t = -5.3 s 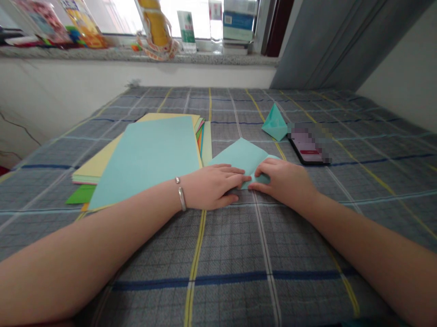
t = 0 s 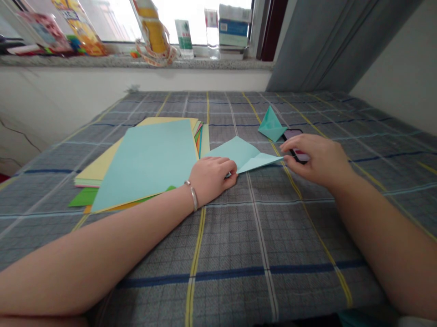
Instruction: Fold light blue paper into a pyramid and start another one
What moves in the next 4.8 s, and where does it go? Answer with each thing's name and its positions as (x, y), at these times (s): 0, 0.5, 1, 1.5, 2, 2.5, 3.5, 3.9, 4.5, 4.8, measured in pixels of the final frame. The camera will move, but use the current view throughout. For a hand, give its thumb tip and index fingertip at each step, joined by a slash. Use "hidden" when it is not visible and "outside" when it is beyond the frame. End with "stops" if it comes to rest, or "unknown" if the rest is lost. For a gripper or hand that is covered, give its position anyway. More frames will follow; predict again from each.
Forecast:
partly folded light blue paper: (242, 157) (241, 157) (242, 157) (248, 156) (247, 157) (243, 155) (235, 139) (244, 161) (251, 166) (249, 169)
left hand: (234, 173)/(231, 176) (244, 178)/(239, 176) (238, 173)/(234, 175) (233, 172)/(231, 174) (244, 179)/(246, 168) (235, 168)/(239, 166) (225, 145)/(221, 147) (223, 154)/(200, 134) (235, 173)/(246, 162) (231, 184)/(245, 169)
right hand: (285, 158)/(282, 153) (252, 175)/(256, 176) (259, 172)/(261, 175) (276, 162)/(276, 164) (263, 172)/(264, 173) (271, 168)/(271, 168) (260, 158)/(259, 146) (264, 172)/(266, 166) (272, 169)/(275, 165) (270, 170)/(271, 154)

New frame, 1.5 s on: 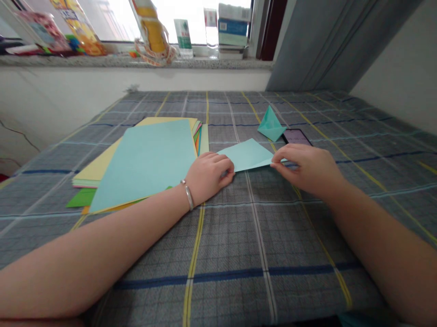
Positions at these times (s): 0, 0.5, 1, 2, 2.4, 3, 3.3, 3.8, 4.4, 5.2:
partly folded light blue paper: (247, 156) (246, 157) (242, 156) (234, 140) (243, 162) (251, 167) (248, 170) (252, 170) (252, 170) (248, 168)
left hand: (232, 172)/(230, 174) (243, 180)/(245, 169) (234, 169)/(238, 167) (223, 146)/(219, 147) (222, 154)/(199, 134) (234, 174)/(245, 162) (230, 184)/(244, 169) (233, 186)/(246, 176) (237, 188)/(249, 172) (239, 188)/(246, 171)
right hand: (276, 163)/(276, 165) (262, 172)/(263, 173) (270, 169)/(270, 169) (259, 158)/(258, 147) (264, 172)/(265, 166) (271, 170)/(274, 165) (269, 171)/(270, 155) (275, 177)/(269, 170) (282, 179)/(267, 169) (262, 172)/(265, 174)

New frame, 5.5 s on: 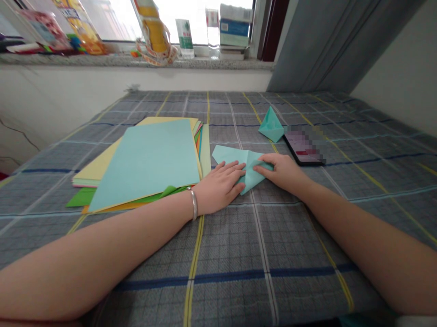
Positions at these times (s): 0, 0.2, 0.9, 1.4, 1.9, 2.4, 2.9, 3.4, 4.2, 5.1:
left hand: (245, 186)/(246, 176) (246, 186)/(244, 174) (244, 190)/(244, 163) (244, 191)/(246, 174) (244, 185)/(247, 168) (241, 196)/(251, 173) (246, 183)/(245, 156) (246, 188)/(245, 166) (247, 180)/(250, 169) (250, 186)/(249, 173)
right hand: (254, 168)/(255, 168) (252, 167)/(253, 166) (252, 166)/(255, 165) (256, 167)/(254, 167) (262, 168)/(257, 164) (269, 175)/(272, 179) (256, 166)/(258, 168) stops

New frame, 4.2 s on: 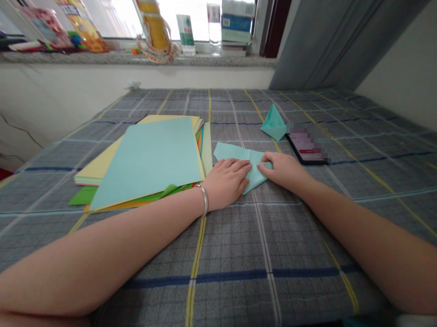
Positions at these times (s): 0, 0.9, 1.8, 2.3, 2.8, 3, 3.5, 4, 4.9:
left hand: (249, 179)/(252, 167) (252, 185)/(251, 172) (252, 190)/(253, 169) (251, 192)/(254, 169) (250, 191)/(255, 168) (250, 191)/(255, 169) (250, 191)/(255, 169) (249, 191)/(255, 169) (240, 185)/(249, 167)
right hand: (259, 166)/(262, 165) (259, 167)/(262, 164) (257, 189)/(252, 194) (260, 191)/(260, 196) (270, 183)/(272, 189) (273, 179)/(273, 186) unknown

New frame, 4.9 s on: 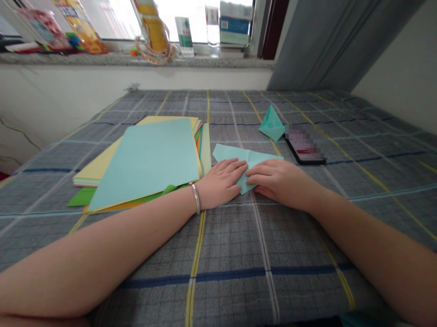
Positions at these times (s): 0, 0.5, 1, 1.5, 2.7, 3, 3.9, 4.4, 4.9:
left hand: (238, 185)/(248, 167) (250, 179)/(247, 178) (252, 177)/(247, 182) (248, 171)/(245, 174) (245, 167)/(244, 169) (252, 177)/(249, 175) (239, 173)/(232, 173) (238, 179)/(228, 175) (236, 180)/(227, 173)
right hand: (256, 188)/(251, 186) (260, 172)/(259, 175) (256, 175)/(252, 181) (272, 163)/(267, 167) (268, 165)/(268, 168) (256, 172)/(257, 175) (262, 172)/(262, 175) stops

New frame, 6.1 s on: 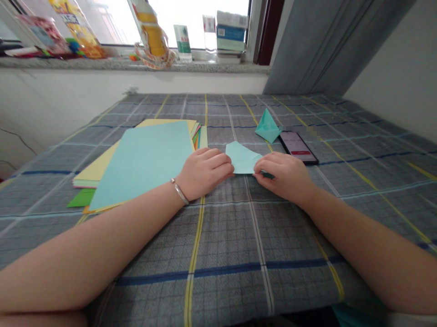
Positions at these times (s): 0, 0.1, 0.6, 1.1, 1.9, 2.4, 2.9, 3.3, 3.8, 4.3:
partly folded light blue paper: (242, 160) (242, 159) (241, 152) (239, 152) (239, 192) (245, 184) (250, 179) stops
left hand: (235, 172)/(229, 171) (234, 170)/(228, 169) (224, 158)/(223, 160) (219, 154)/(213, 152) (227, 161)/(228, 159) (236, 176)/(240, 158) (237, 185)/(248, 175) (236, 181)/(247, 176) (233, 181)/(245, 177) (242, 202)/(246, 181)
right hand: (258, 172)/(257, 175) (260, 170)/(259, 173) (279, 162)/(276, 164) (280, 158)/(269, 156) (259, 167)/(254, 159) (262, 163)/(264, 171) (269, 162)/(275, 172) (268, 165)/(268, 163) (252, 185)/(243, 168) (260, 197)/(249, 175)

